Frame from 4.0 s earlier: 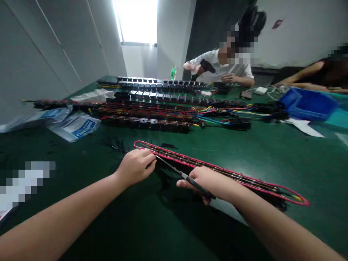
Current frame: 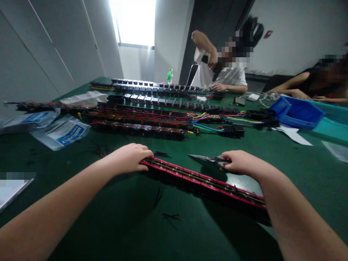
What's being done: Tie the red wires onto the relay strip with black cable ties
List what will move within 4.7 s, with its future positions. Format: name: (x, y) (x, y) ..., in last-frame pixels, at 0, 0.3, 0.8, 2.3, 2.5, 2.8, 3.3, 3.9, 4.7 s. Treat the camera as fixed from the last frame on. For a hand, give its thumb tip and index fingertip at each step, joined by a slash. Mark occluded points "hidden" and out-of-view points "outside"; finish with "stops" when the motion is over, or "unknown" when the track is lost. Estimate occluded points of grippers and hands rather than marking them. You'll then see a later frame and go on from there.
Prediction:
relay strip with thick red wire loop: (202, 185) (202, 184) (196, 180) (148, 122) (150, 123) (147, 124) (150, 124) (150, 128) hidden
relay strip with thin red wires and brass rails: (144, 121) (144, 121) (144, 121) hidden hidden hidden hidden (143, 112) (156, 106)
left hand: (148, 167)/(153, 157) (151, 166)/(153, 159) (151, 170)/(153, 158) (132, 121)/(131, 113) (146, 124)/(145, 116) (153, 126)/(149, 119) (157, 131)/(149, 122) (156, 132)/(149, 121) unknown

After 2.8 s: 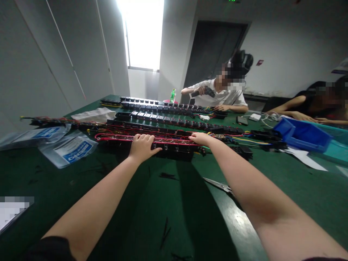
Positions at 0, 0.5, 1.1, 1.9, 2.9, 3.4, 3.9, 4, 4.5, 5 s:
relay strip with thin red wires and brass rails: hidden hidden (150, 132) (167, 129) (167, 147) (164, 220) (167, 214) (166, 216) (163, 215) (164, 218)
left hand: (158, 145)/(154, 138) (163, 151)/(155, 141) (162, 152)/(154, 141) unknown

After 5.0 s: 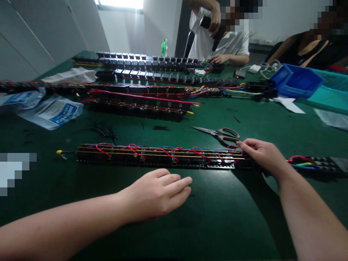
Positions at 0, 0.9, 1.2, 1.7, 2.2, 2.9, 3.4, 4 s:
grey-handled scissors: (219, 134) (214, 130) (193, 124) (161, 164) (148, 182) (132, 188) (112, 181) (123, 183)
right hand: (236, 144)/(241, 152) (217, 132)/(218, 128) (191, 138)/(196, 124) (157, 172)/(173, 165) (149, 165)/(140, 200) (141, 170)/(115, 196) (132, 163)/(89, 186) (134, 164)/(110, 189)

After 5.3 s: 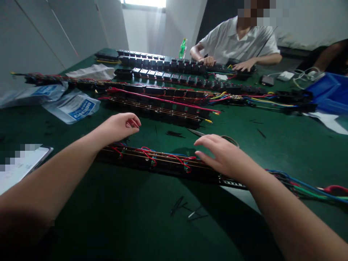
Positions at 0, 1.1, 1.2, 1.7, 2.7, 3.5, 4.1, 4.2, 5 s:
relay strip with thin red wires and brass rails: (177, 165) (192, 167) (195, 168) (196, 166) (217, 167) (217, 165) (213, 159) stops
left hand: (140, 132)/(140, 128) (138, 168)/(141, 157) (143, 169)/(146, 156) (155, 167)/(161, 153) (168, 165)/(171, 148) (166, 161)/(171, 148) (164, 155)/(161, 141) (163, 154)/(158, 143) (165, 158)/(163, 148)
right hand: (199, 151)/(196, 146) (197, 172)/(202, 164) (202, 172)/(206, 165) (214, 152)/(221, 154) (179, 163)/(183, 155) (179, 164)/(182, 154) (189, 157)/(188, 152) (189, 156)/(189, 152) (185, 160)/(181, 149)

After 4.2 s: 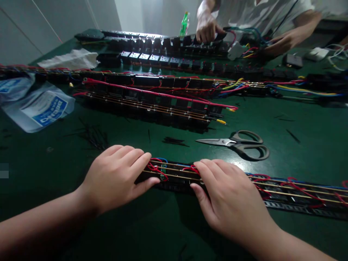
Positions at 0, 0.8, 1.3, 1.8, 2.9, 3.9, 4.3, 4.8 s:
relay strip with thin red wires and brass rails: (231, 186) (234, 191) (253, 195) (253, 194) (252, 194) (224, 187) (222, 188) (222, 189)
short relay strip with copper rails: (148, 112) (148, 112) (151, 112) (154, 123) (152, 109) (145, 111) stops
left hand: (155, 177)/(149, 158) (158, 183)/(156, 166) (141, 115)/(140, 106) (145, 120)/(141, 116) (146, 110)/(144, 103) (146, 182)/(144, 161) stops
right hand: (194, 181)/(193, 170) (187, 188)/(181, 169) (189, 186)/(180, 169) (188, 187)/(180, 169) (188, 186)/(180, 169) (184, 186)/(183, 167) stops

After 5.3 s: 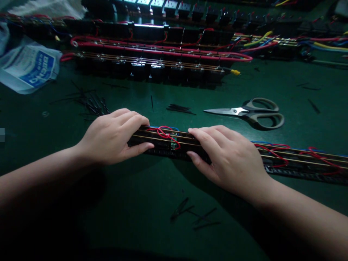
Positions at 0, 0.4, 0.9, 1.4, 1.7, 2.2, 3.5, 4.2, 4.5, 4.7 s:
relay strip with thin red wires and brass rails: (234, 150) (234, 150) (234, 150) (235, 150) (234, 150) (234, 150) (239, 161) stops
left hand: (152, 144)/(145, 126) (152, 144)/(146, 126) (152, 145)/(146, 127) (152, 145)/(146, 126) (152, 145)/(146, 126) (150, 145)/(147, 127) (154, 161)/(153, 139) (155, 158)/(155, 140) stops
right hand: (190, 151)/(190, 131) (190, 151)/(189, 131) (189, 152)/(189, 131) (190, 152)/(190, 132) (190, 152)/(190, 132) (191, 152)/(191, 133) (184, 167)/(187, 140) (184, 166)/(183, 142) stops

